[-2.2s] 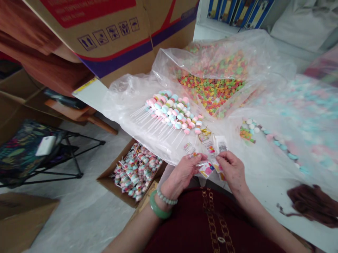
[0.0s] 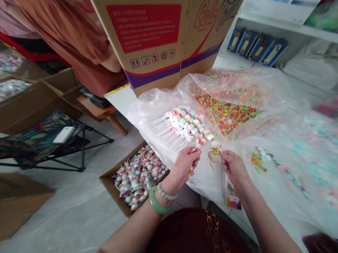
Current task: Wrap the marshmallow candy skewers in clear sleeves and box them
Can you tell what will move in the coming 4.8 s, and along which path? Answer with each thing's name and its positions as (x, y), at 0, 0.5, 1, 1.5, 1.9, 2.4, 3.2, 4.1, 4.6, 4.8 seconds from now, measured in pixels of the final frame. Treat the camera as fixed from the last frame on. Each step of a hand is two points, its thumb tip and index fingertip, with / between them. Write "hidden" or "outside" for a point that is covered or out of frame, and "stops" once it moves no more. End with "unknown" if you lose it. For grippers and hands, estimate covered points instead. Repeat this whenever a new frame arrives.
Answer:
clear printed candy sleeve: (192, 160) (193, 159) (186, 161) (186, 165) (186, 169) (187, 174) (197, 187) (209, 173) (206, 164) (192, 154)
pastel marshmallow skewer: (211, 139) (229, 131) (237, 143) (237, 161) (237, 160) (228, 162) (229, 168) stops
pastel marshmallow skewer: (203, 141) (203, 141) (203, 141) (203, 141) (202, 150) (201, 147) (231, 154) (212, 156) (215, 152) (217, 163)
left hand: (202, 152)/(199, 154) (201, 157)/(194, 162) (189, 158)/(189, 157) (188, 159)/(187, 158) (185, 168)/(185, 168) (193, 170)/(191, 172) (206, 174)/(204, 174) (215, 167)/(213, 166) (201, 155)/(202, 157) (186, 146)/(188, 147)
right hand: (221, 155)/(223, 157) (234, 146)/(236, 147) (236, 162)/(236, 167) (232, 178)/(233, 185) (232, 178)/(233, 185) (225, 179)/(223, 184) (223, 172)/(216, 174) (214, 175)/(210, 180) (223, 172)/(218, 176) (231, 180)/(225, 177)

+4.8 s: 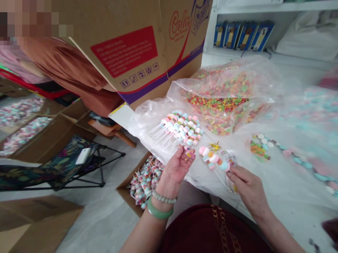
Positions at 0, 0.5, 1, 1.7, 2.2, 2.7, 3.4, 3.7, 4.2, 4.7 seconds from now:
pastel marshmallow skewer: (214, 158) (209, 161) (208, 161) (206, 161) (203, 163) (203, 166) (198, 166) (202, 166) (203, 168) (202, 164)
left hand: (182, 147)/(183, 148) (180, 146)/(182, 146) (182, 145)/(183, 145) (188, 149)/(190, 150) (196, 153)/(199, 155) (196, 155)/(196, 157) (189, 152)/(190, 150) (191, 153)/(191, 151) (191, 155)/(192, 152) (194, 155)/(193, 153)
right hand: (227, 172)/(222, 170) (223, 175)/(218, 174) (226, 176)/(221, 169) (219, 177)/(214, 175) (210, 180)/(207, 182) (215, 182)/(215, 185) (209, 181)/(207, 180) (214, 180)/(214, 182) (216, 182)/(218, 184) (216, 181)/(213, 185)

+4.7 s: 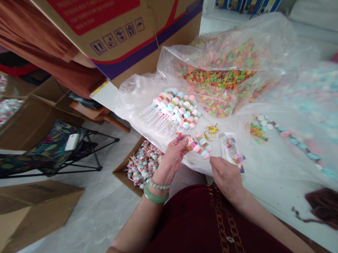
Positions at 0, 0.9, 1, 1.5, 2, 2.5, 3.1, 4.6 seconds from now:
clear printed candy sleeve: (183, 138) (184, 136) (185, 136) (183, 139) (187, 144) (189, 157) (200, 169) (198, 167)
pastel marshmallow skewer: (198, 148) (195, 147) (196, 147) (194, 149) (197, 155) (200, 167) (208, 178) (199, 168)
left hand: (190, 139)/(189, 137) (191, 139)/(190, 136) (194, 140)/(193, 137) (188, 137)/(187, 135) (193, 143)/(193, 139) (192, 154)/(195, 151) (198, 170)/(202, 169) (199, 162)/(202, 161)
right hand: (213, 164)/(209, 167) (203, 160)/(205, 162) (203, 160)/(205, 163) (206, 164)/(203, 163) (208, 176)/(208, 178) (215, 191)/(211, 190) (221, 202)/(218, 200) (214, 183)/(214, 189)

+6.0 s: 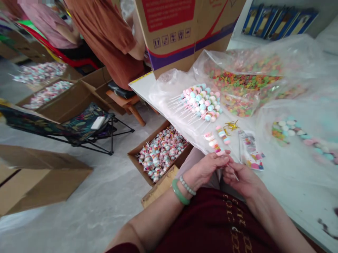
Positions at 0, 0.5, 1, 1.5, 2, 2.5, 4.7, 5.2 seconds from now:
clear printed candy sleeve: (214, 145) (235, 147) (217, 137) (216, 136) (214, 138) (212, 138) (227, 124) (203, 166)
pastel marshmallow skewer: (213, 144) (236, 146) (217, 137) (216, 136) (214, 138) (212, 138) (227, 124) (202, 166)
gold twist tie: hidden hidden hidden (243, 121) (244, 124) (245, 123) (221, 134) (212, 155)
left hand: (234, 158)/(235, 155) (229, 160)/(226, 169) (214, 145)/(210, 153) (213, 146)/(212, 152) (212, 148)/(211, 154) (211, 147)/(210, 152) (213, 141)/(214, 145) (210, 162)/(213, 166)
right hand: (227, 160)/(225, 165) (226, 149)/(227, 150) (244, 123)/(240, 119) (251, 121)/(248, 118) (247, 124)/(242, 122) (254, 121)/(249, 122) (222, 139)/(220, 141) (214, 157)/(215, 161)

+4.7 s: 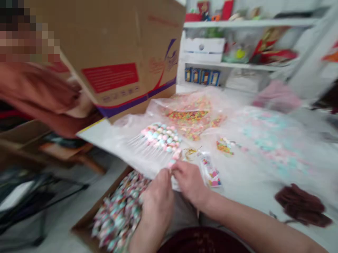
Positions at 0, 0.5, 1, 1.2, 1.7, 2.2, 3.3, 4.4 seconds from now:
clear printed candy sleeve: (175, 160) (164, 213) (123, 214) hidden hidden hidden hidden hidden
pastel marshmallow skewer: (181, 166) (181, 166) (181, 166) (181, 166) (182, 164) (201, 160) (206, 156) (189, 166)
pastel marshmallow skewer: (175, 160) (163, 214) (123, 214) hidden hidden hidden hidden hidden
gold twist tie: (172, 171) (171, 196) hidden hidden hidden hidden hidden hidden
left hand: (165, 181)/(169, 184) (167, 206)/(175, 207) (132, 212)/(132, 211) (125, 213)/(121, 205) (170, 174)/(174, 174) (176, 128)/(177, 129) (177, 136)/(179, 136) (180, 159)/(179, 155)
right hand: (172, 177)/(170, 179) (174, 196)/(177, 200) (181, 176)/(179, 181) (190, 162)/(189, 164) (198, 176)/(196, 179) (210, 174)/(206, 178) (213, 172)/(210, 175) (204, 181)/(202, 185)

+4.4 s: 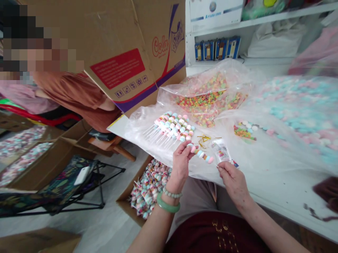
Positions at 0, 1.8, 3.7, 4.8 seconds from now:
pastel marshmallow skewer: (202, 154) (192, 174) hidden hidden
left hand: (193, 146)/(191, 142) (193, 161)/(194, 164) (193, 169)/(195, 162) unknown
right hand: (220, 168)/(217, 172) (203, 178)/(205, 186) unknown

